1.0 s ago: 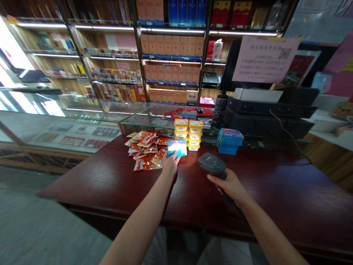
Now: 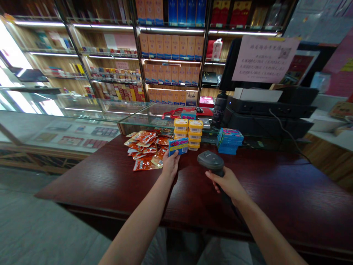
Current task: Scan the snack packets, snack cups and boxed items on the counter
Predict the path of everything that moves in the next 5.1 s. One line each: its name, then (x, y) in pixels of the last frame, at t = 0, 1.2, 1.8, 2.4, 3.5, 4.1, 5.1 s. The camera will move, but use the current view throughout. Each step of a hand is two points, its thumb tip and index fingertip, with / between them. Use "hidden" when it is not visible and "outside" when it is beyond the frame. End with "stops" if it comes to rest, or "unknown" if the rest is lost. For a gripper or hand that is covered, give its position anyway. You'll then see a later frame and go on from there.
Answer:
dark grey barcode scanner: (212, 163) (217, 183) (218, 182) (217, 184) (217, 178) (219, 174) (222, 184)
blue and pink snack box: (178, 146) (236, 129) (233, 129) stops
yellow snack cup: (195, 124) (195, 124) (195, 124) (195, 122) (188, 150) (185, 153) (197, 157)
left hand: (179, 150)/(174, 148) (232, 129)/(235, 125) (227, 132)/(229, 131) (208, 132)/(212, 128) (182, 154)/(183, 153) (181, 156)/(182, 156) (192, 162)/(192, 157)
right hand: (205, 172)/(210, 173) (228, 188)/(222, 182) (229, 187)/(223, 182) (229, 190)/(222, 183) (225, 188)/(220, 178) (214, 186)/(214, 179) (234, 192)/(227, 182)

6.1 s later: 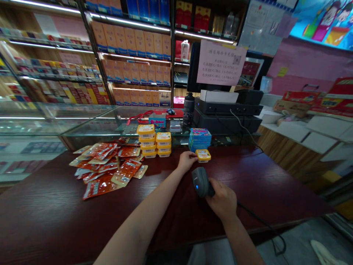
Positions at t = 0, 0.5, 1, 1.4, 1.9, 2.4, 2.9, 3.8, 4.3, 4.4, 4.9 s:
dark grey barcode scanner: (201, 183) (202, 184) (201, 185) (190, 190) (186, 188) (187, 187) (195, 196) (195, 192) stops
yellow snack cup: (163, 138) (164, 138) (165, 141) (160, 162) (159, 164) (159, 164) (172, 164) (206, 150) (205, 152) stops
left hand: (198, 159)/(198, 158) (160, 144)/(161, 139) (157, 147)/(159, 145) (151, 167)/(153, 165) (151, 170)/(153, 168) (152, 170)/(154, 169) (163, 171)/(166, 168) (202, 157)/(201, 157) (201, 163)/(199, 153) (201, 166)/(196, 154) (191, 160)/(191, 157)
right hand: (211, 191)/(207, 182) (210, 192)/(207, 183) (208, 192)/(205, 185) (196, 200)/(192, 189) (184, 202)/(183, 191) (186, 200)/(185, 190) (208, 200)/(200, 192) stops

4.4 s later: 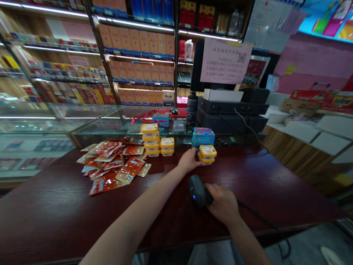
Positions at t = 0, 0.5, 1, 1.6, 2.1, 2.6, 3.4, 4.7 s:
dark grey barcode scanner: (199, 191) (199, 192) (199, 192) (195, 192) (184, 191) (185, 191) (196, 193) (197, 193)
yellow snack cup: (167, 142) (167, 142) (168, 143) (159, 164) (157, 164) (158, 165) (202, 144) (210, 146)
left hand: (204, 165)/(199, 153) (193, 159)/(194, 156) (163, 148)/(165, 148) (151, 169)/(155, 164) (152, 170)/(153, 166) (151, 171)/(153, 167) (193, 149)/(196, 145) (192, 156)/(192, 155)
right hand: (210, 197)/(204, 190) (211, 197)/(204, 191) (211, 198)/(204, 191) (203, 201)/(198, 192) (183, 204)/(183, 192) (189, 203)/(187, 193) (208, 199)/(202, 191) (208, 198)/(202, 191)

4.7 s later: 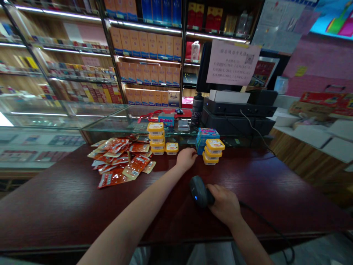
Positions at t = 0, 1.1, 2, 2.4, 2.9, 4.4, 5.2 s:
dark grey barcode scanner: (200, 192) (199, 189) (185, 189) (196, 194) stops
yellow snack cup: (172, 148) (161, 161) (160, 161) (163, 160) (202, 139) (216, 139) (216, 139)
left hand: (196, 156)/(196, 154) (155, 165)/(157, 162) (155, 165)/(156, 162) (157, 164)/(160, 162) (197, 143)/(198, 141) (156, 140)/(158, 131) (148, 138)/(153, 136)
right hand: (211, 197)/(205, 190) (207, 199)/(202, 191) (188, 201)/(187, 193) (207, 201)/(202, 190) (205, 198)/(202, 189) (207, 201)/(201, 190) (207, 201)/(201, 190)

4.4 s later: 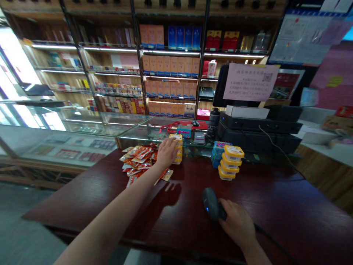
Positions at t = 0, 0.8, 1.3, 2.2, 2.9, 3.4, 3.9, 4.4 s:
dark grey barcode scanner: (212, 205) (212, 204) (206, 191) (208, 199) (211, 203) stops
yellow snack cup: (176, 138) (179, 142) (180, 167) (183, 171) (206, 170) (212, 171) stops
yellow snack cup: (179, 147) (179, 147) (179, 147) (179, 147) (179, 147) (179, 147) (176, 145) (181, 162)
left hand: (178, 149)/(180, 141) (171, 147)/(175, 145) (176, 172)/(177, 172) (178, 176)/(181, 175) (203, 176)/(202, 168) (196, 168)/(198, 164) (168, 149)/(174, 147) (173, 165)/(176, 162)
right hand: (224, 216)/(218, 203) (224, 215)/(218, 203) (205, 203)/(205, 195) (217, 210)/(213, 201) (222, 213)/(216, 201) stops

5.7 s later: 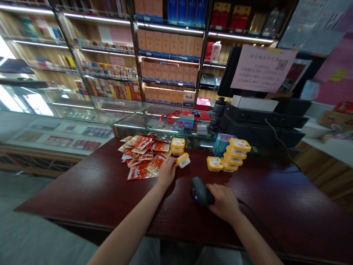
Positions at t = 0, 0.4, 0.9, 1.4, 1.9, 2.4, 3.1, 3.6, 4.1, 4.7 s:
yellow snack cup: (183, 160) (199, 153) (218, 156) stops
yellow snack cup: (178, 143) (178, 143) (178, 143) (178, 143) (183, 143) (178, 142) (179, 160) (179, 159) (181, 160) (220, 147)
left hand: (177, 164)/(178, 162) (192, 156)/(195, 155) (212, 162)/(214, 162) (216, 158)/(216, 156) (187, 148)/(190, 144) (174, 146)/(177, 145) (175, 162)/(175, 162) (175, 163)/(175, 163) (176, 163)/(176, 163) (214, 153)/(216, 153)
right hand: (211, 201)/(205, 189) (210, 199)/(205, 187) (210, 198)/(207, 188) (211, 198)/(207, 188) (212, 199)/(207, 188) (213, 199)/(207, 188) (207, 196)/(204, 187) (200, 197)/(198, 187) (207, 199)/(203, 187) (206, 197)/(203, 186)

